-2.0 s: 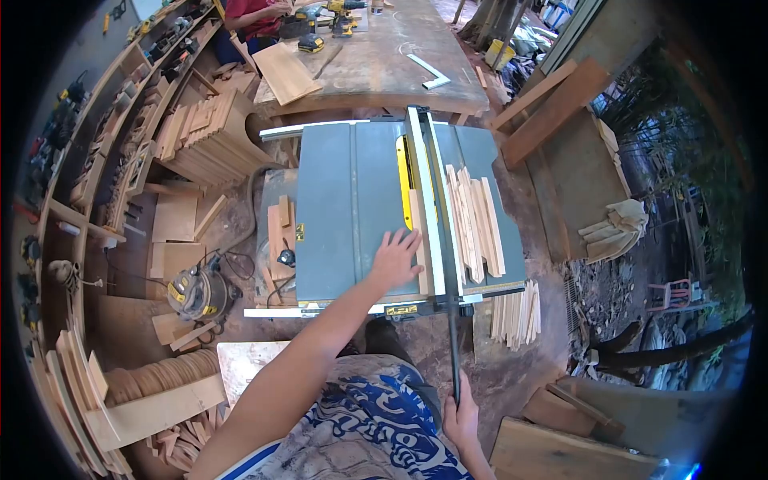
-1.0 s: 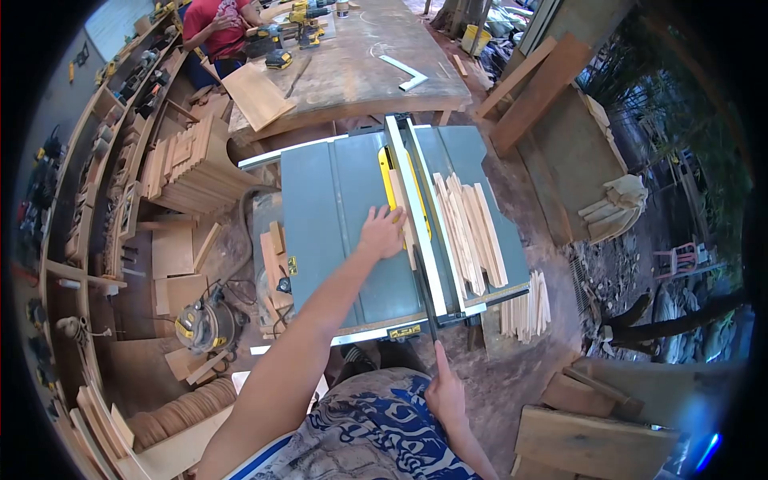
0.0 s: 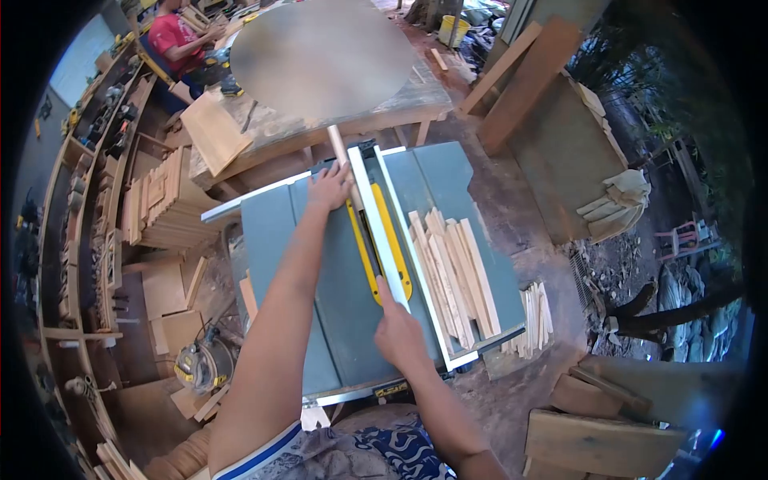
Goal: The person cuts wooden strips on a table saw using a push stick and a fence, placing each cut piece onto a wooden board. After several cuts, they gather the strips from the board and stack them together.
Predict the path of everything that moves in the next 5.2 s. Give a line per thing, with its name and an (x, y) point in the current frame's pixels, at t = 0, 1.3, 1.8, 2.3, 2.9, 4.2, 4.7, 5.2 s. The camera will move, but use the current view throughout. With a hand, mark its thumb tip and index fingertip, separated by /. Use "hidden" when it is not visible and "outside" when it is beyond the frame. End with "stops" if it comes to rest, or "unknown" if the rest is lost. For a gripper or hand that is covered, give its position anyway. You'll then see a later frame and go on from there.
black push stick: (373, 250) hidden hidden hidden (364, 344) (457, 392) (434, 445) (416, 427)
light wooden strip: (346, 166) hidden hidden (283, 453) hidden hidden hidden hidden
light wooden strip: hidden hidden hidden hidden (383, 411) (400, 366) (396, 363) (383, 346)

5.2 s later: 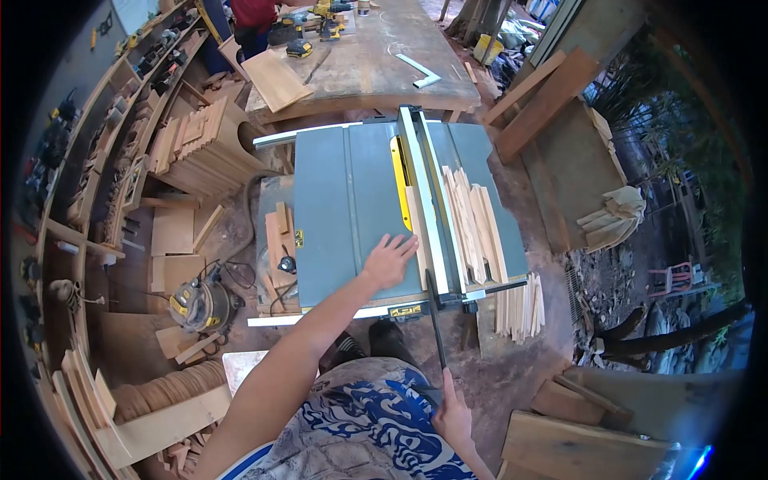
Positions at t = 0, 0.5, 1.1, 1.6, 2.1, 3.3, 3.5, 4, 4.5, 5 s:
black push stick: (437, 324) (431, 284) (428, 234) (418, 175) (477, 144) (257, 279) (261, 267) (398, 239) (513, 218) (431, 264)
light wooden strip: (418, 238) (414, 208) (408, 169) (402, 124) (366, 115) (276, 387) (274, 390) hidden hidden hidden
light wooden strip: hidden hidden (495, 233) (495, 233) (495, 233) hidden hidden hidden (498, 235) (409, 283)
left hand: (404, 260)/(416, 239) (400, 228)/(412, 211) (397, 186)/(407, 173) (402, 145)/(399, 134) (375, 124)/(372, 119) (279, 385)/(273, 391) (276, 386)/(270, 388) (274, 382)/(269, 380) (237, 301)/(238, 297) (411, 318)/(415, 296)
right hand: (444, 401)/(449, 366) (435, 363)/(442, 325) (431, 309)/(438, 269) (423, 241)/(429, 206) (475, 192)/(482, 167) (275, 319)/(276, 291) (281, 321)/(291, 290) (429, 249)/(440, 229) (504, 267)/(511, 268) (422, 331)/(434, 329)

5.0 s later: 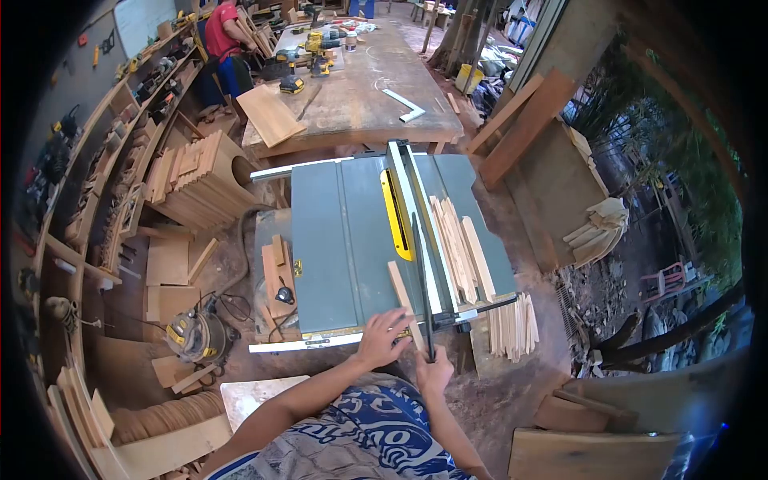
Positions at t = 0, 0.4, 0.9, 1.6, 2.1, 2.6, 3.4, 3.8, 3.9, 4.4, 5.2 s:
black push stick: (424, 286) (429, 277) (442, 330) (426, 306) (415, 259) (409, 204) (338, 178) (226, 306) (229, 324) (271, 263) (498, 250)
light wooden strip: (404, 305) (417, 294) (411, 265) (406, 236) (398, 197) (390, 160) (286, 209) (239, 399) (255, 409) (270, 421) hidden
left hand: (409, 336)/(411, 315) (416, 324)/(419, 303) (407, 285)/(412, 264) (400, 254)/(406, 238) (393, 215)/(399, 201) (389, 175)/(390, 168) (277, 219)/(272, 211) (251, 401)/(242, 406) (264, 406)/(257, 411) (284, 413)/(278, 417) (249, 312)/(247, 306)
right hand: (419, 348)/(430, 346) (420, 332)/(430, 331) (445, 397)/(455, 372) (433, 378)/(435, 342) (426, 325)/(427, 288) (418, 266)/(419, 231) (365, 232)/(363, 200) (261, 343)/(258, 313) (259, 360)/(257, 330) (299, 328)/(306, 293) (487, 278)/(493, 277)

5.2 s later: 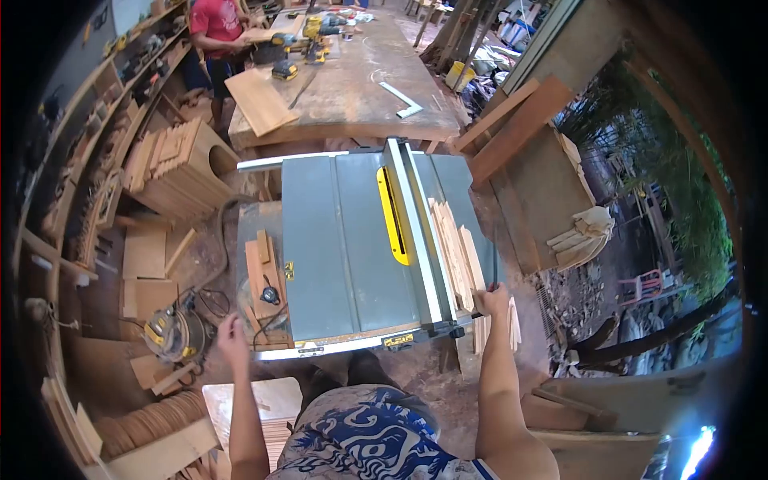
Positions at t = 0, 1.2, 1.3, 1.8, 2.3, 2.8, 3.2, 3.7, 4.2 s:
black push stick: (496, 258) (485, 231) (494, 228) (395, 330) (413, 305) (437, 315) (436, 352) (430, 312) (422, 272)
light wooden strip: (473, 262) (469, 234) (470, 236) (412, 319) (418, 301) (413, 272) (408, 258) (407, 238) (400, 201)
left hand: (238, 320)/(236, 313) (369, 311)/(370, 305) (378, 306)/(379, 299) (413, 310)/(415, 308) (419, 341)/(420, 318) (408, 305)/(414, 279) (399, 288)/(409, 263) (394, 264)/(406, 243) (389, 224)/(399, 209)
right hand: (484, 286)/(490, 284) (482, 267)/(489, 261) (487, 268)/(494, 261) (433, 373)/(441, 374) (425, 353)/(430, 354) (437, 383)/(440, 372) (448, 425)/(452, 396) (438, 390)/(444, 353) (428, 346)/(433, 308)

